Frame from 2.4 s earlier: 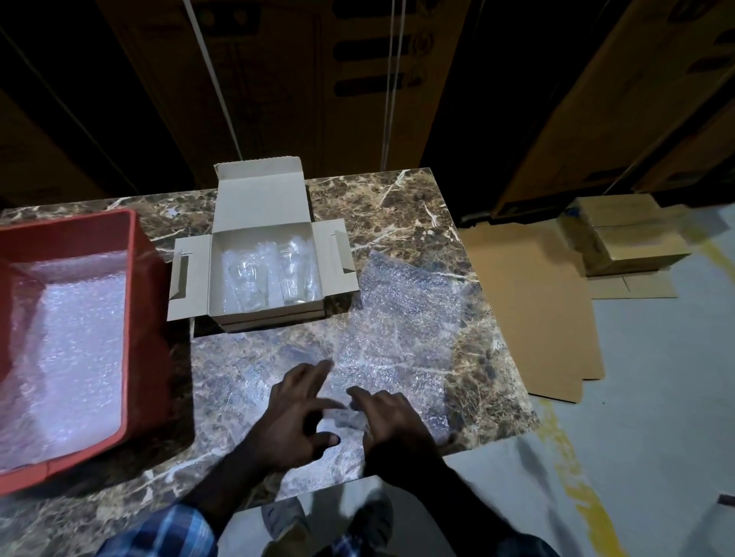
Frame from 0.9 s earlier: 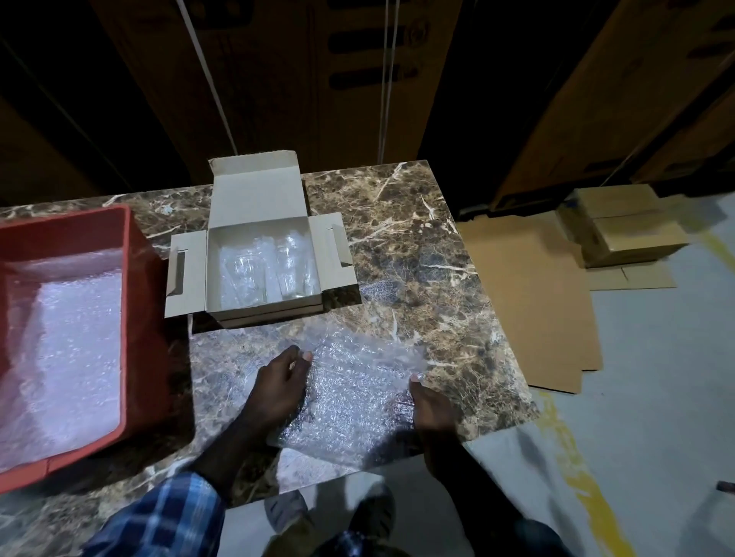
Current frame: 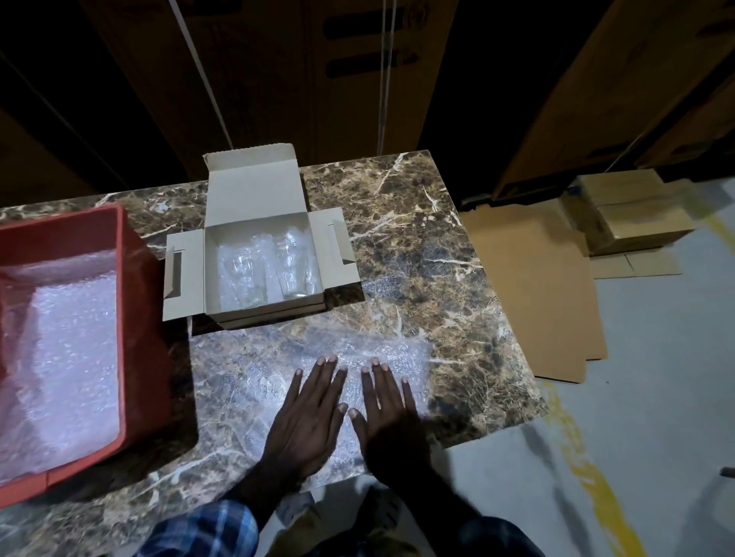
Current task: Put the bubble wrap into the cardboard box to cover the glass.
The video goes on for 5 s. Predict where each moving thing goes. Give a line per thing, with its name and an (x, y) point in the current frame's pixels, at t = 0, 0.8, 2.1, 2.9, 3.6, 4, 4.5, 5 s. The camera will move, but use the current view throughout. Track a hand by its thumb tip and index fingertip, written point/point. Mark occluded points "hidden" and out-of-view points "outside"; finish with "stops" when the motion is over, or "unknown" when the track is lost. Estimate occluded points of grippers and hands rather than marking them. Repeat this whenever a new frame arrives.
clear bubble wrap sheet: (348, 396) (333, 385) (334, 393) (331, 385) (330, 366) (327, 363) (325, 364) (325, 356)
left hand: (342, 403)/(341, 366) (318, 379)/(305, 346) (326, 436)/(310, 392) (299, 437)/(307, 440) (275, 353)/(265, 365) (270, 360)/(256, 358) (312, 380)/(299, 346) (330, 408)/(317, 371)
right hand: (355, 409)/(368, 371) (347, 366)/(348, 332) (373, 415)/(383, 368) (396, 422)/(379, 399) (374, 331)/(383, 337) (375, 325)/(390, 322) (340, 367)/(349, 332) (356, 382)/(350, 368)

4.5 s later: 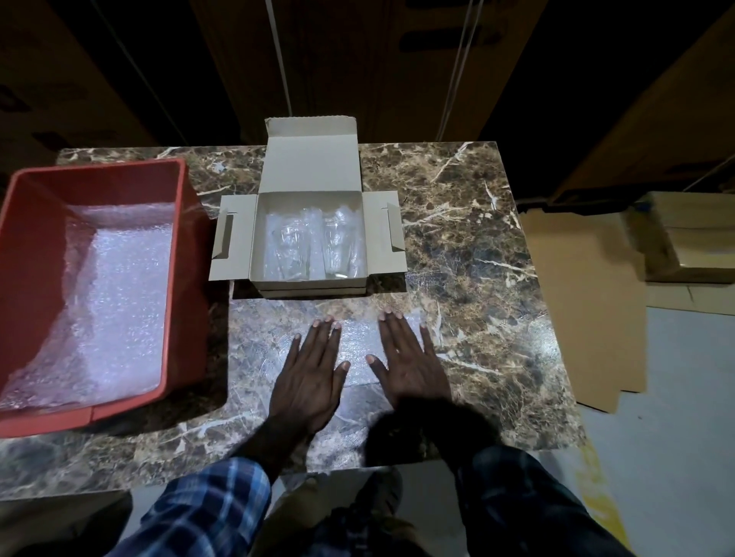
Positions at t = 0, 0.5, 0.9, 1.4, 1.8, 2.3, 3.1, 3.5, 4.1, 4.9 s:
clear bubble wrap sheet: (357, 349) (358, 342) (363, 338) (356, 334) (356, 336) (354, 335) (354, 331) (357, 340) (348, 334) (311, 216)
left hand: (342, 363)/(334, 327) (356, 394)/(348, 354) (330, 353)/(333, 358) (303, 329)/(299, 338) (324, 344)/(322, 334) (334, 353)/(328, 339) (310, 334)/(311, 333) (304, 353)/(311, 343) (303, 338)/(299, 344) (252, 223)/(261, 218)
right hand: (372, 355)/(385, 320) (386, 373)/(381, 358) (403, 351)/(401, 340) (403, 323)/(414, 332) (397, 329)/(391, 316) (384, 343)/(382, 329) (400, 329)/(401, 325) (411, 340)/(409, 343) (400, 335)/(389, 329) (371, 229)/(360, 216)

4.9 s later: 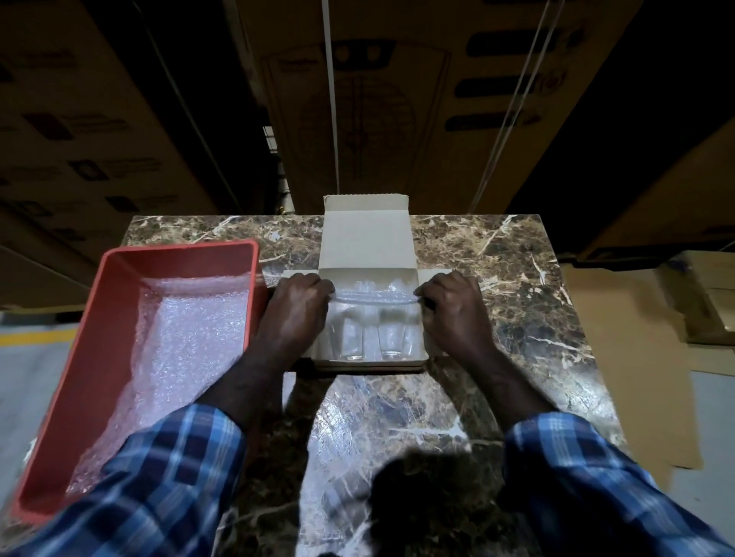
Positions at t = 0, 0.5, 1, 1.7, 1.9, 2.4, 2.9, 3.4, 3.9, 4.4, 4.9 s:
clear bubble wrap sheet: (373, 297) (372, 272) (369, 277) (367, 281) (367, 282) (363, 283) (366, 285) stops
left hand: (317, 303)/(326, 298) (328, 274)/(325, 268) (335, 282)/(328, 280) (332, 285)/(330, 280) (336, 288)/(335, 288) (359, 288)/(339, 293) (352, 350)/(350, 281) (355, 349)/(348, 279) (354, 346)/(343, 277) (323, 357)/(312, 324) (170, 449)/(159, 425)
right hand: (431, 310)/(421, 298) (422, 275)/(413, 269) (412, 273)/(407, 270) (402, 271)/(403, 271) (394, 271)/(393, 278) (384, 287)/(390, 289) (386, 356)/(379, 284) (380, 346)/(388, 278) (377, 337)/(389, 275) (356, 337)/(354, 323) (221, 435)/(219, 439)

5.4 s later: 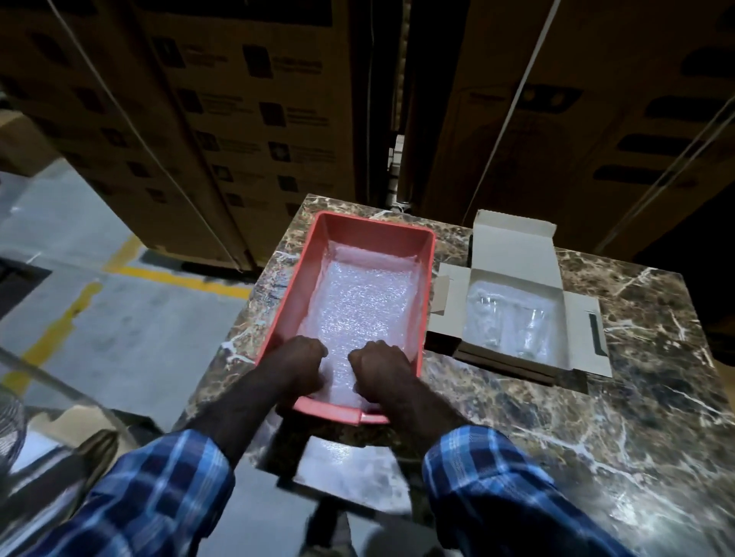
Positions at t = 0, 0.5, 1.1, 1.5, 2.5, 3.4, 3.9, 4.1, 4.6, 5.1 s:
clear bubble wrap sheet: (358, 322) (354, 328) (357, 325) (352, 323) outside (613, 497) (598, 476) (589, 469) (592, 462) (597, 463)
left hand: (321, 374)/(323, 349) (326, 379)/(320, 365) (326, 359)/(337, 309) (349, 293)/(358, 289) outside (574, 497)/(551, 507) (589, 429)/(587, 439) (581, 419)/(584, 423) (574, 413)/(577, 385) (570, 425)/(583, 402)
right hand: (363, 368)/(359, 355) (357, 357)/(356, 358) (367, 299)/(374, 300) (366, 335)/(380, 287) outside outside (677, 490)/(676, 482) (667, 467)/(670, 469) (674, 470)/(687, 451) (676, 470)/(704, 460)

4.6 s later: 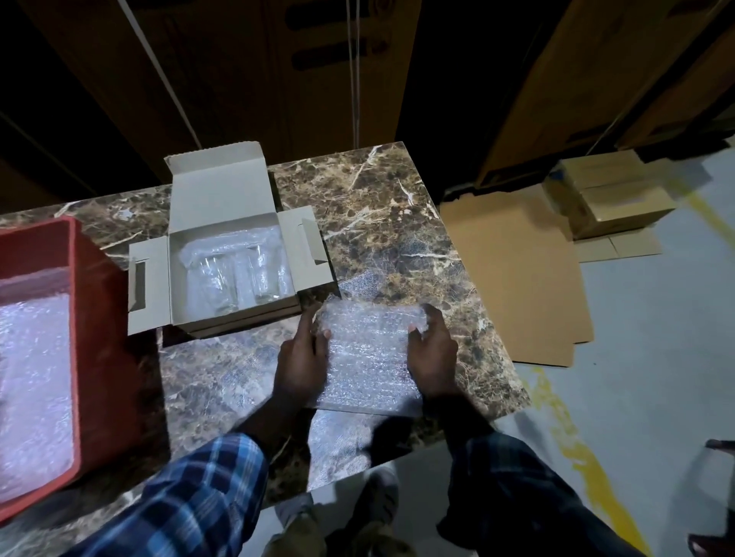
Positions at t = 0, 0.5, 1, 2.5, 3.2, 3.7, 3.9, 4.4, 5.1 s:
clear bubble wrap sheet: (367, 356) (367, 355) (361, 350) (364, 351) (357, 358) (330, 375) (330, 370) (323, 375) (330, 377)
left hand: (323, 329)/(318, 301) (324, 341)/(328, 314) (315, 342)/(311, 306) (347, 375)/(344, 339) (322, 407)/(331, 396) (292, 365)/(284, 379) (293, 353)/(281, 364) (297, 377)/(299, 353) (324, 415)/(319, 376)
right hand: (416, 328)/(423, 306) (414, 328)/(426, 309) (398, 338)/(399, 306) (374, 371)/(385, 335) (375, 406)/(371, 392) (374, 365)/(387, 381) (373, 353)/(381, 365) (343, 371)/(332, 347) (348, 405)/(347, 370)

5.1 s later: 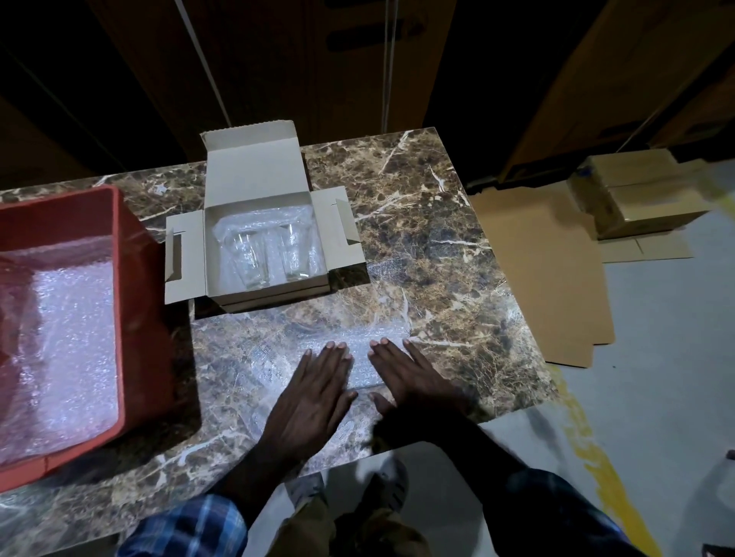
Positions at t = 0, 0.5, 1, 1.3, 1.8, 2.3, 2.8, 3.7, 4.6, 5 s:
clear bubble wrap sheet: (357, 357) (356, 347) (351, 343) (352, 342) (353, 344) (351, 340) (349, 335) (351, 346) (273, 284) (271, 286)
left hand: (352, 393)/(346, 356) (332, 359)/(330, 359) (320, 342)/(313, 365) (312, 335)/(300, 351) (318, 360)/(324, 340) (326, 345)/(322, 346) (322, 323)/(309, 333) (315, 357)/(322, 345) (238, 283)/(250, 279) (244, 291)/(250, 286)
right hand: (374, 385)/(374, 352) (389, 361)/(385, 348) (387, 324)/(396, 339) (388, 325)/(400, 325) (392, 341)/(384, 329) (380, 344)/(386, 341) (380, 322)/(382, 320) (381, 344)/(366, 323) (311, 265)/(293, 269) (310, 270)/(297, 279)

